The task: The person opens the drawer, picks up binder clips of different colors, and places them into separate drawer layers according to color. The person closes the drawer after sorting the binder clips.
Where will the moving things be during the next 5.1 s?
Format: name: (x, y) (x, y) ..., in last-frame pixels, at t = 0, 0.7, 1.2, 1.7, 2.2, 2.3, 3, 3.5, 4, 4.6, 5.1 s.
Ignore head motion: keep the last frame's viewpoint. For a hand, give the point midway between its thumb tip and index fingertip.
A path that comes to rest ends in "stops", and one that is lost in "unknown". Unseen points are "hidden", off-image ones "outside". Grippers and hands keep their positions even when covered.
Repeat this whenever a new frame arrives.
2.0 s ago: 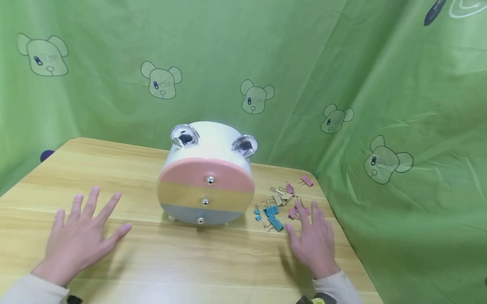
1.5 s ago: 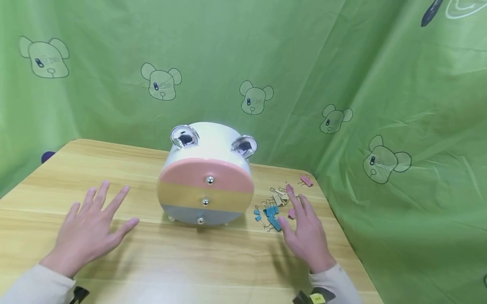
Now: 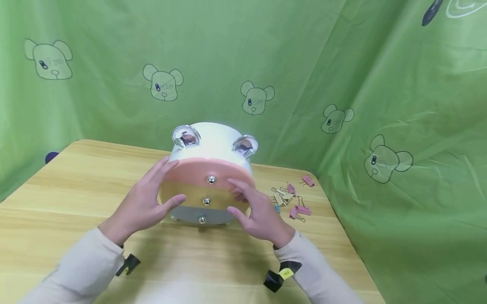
pink drawer with silver knob: (209, 176) (209, 176) (209, 176) (209, 176) (209, 176) (209, 176) (213, 171) (211, 175) (211, 180) (210, 187) (209, 191)
left hand: (195, 177) (201, 150) (204, 140) (207, 148) stops
right hand: (240, 194) (223, 184) (220, 183) (220, 184) (219, 179) (219, 178) (223, 173) (222, 178) (222, 185) (221, 193) (221, 197)

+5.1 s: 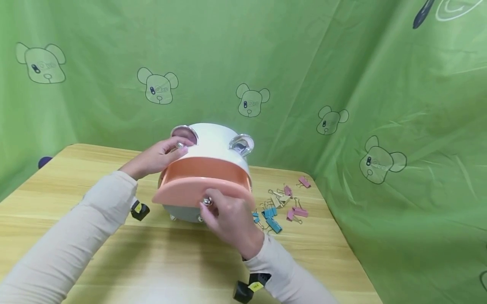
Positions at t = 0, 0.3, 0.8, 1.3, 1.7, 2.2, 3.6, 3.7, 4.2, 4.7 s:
right hand: (216, 200) (216, 203) (215, 205) (215, 206) (223, 201) (256, 178) (298, 174) (301, 176) (309, 186) (314, 190)

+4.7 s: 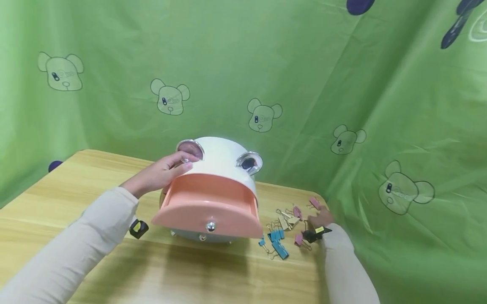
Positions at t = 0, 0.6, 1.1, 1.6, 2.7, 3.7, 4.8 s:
pink binder clip: (316, 203) (316, 203) (314, 202) (316, 212) (319, 226) (317, 212) (308, 205)
right hand: (325, 211) (322, 208) (319, 207) (326, 219) (330, 223) (326, 209) (321, 201)

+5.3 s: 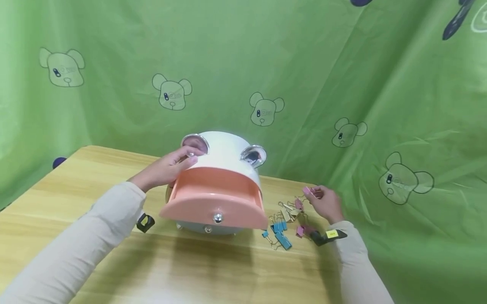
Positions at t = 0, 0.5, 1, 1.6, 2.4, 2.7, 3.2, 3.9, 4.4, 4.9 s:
pink binder clip: (309, 192) (307, 188) (303, 186) (299, 182) (295, 179) (292, 178) (290, 176) (284, 175) (276, 179) (269, 180)
right hand: (318, 190) (317, 187) (314, 185) (310, 182) (305, 179) (302, 178) (300, 178) (294, 177) (288, 181) (280, 183)

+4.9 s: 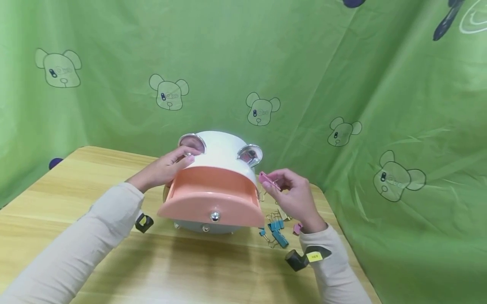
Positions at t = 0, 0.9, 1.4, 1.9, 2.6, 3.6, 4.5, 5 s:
pink binder clip: (266, 179) (252, 179) (246, 181) (242, 184) hidden hidden hidden hidden
right hand: (276, 182) (264, 181) (260, 184) (256, 188) (256, 187) (274, 186) (289, 190) (293, 196)

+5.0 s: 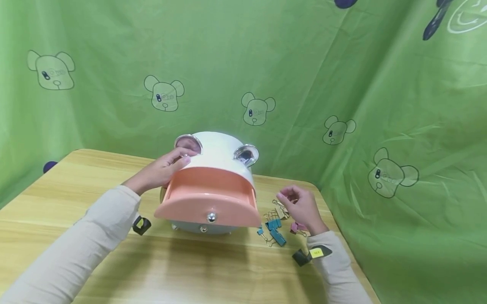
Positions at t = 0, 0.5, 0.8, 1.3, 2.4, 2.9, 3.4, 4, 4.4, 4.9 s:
right hand: (289, 194) (295, 199) (297, 203) (299, 214) (301, 225) (302, 228) (304, 229) (304, 227) (305, 226) (301, 223)

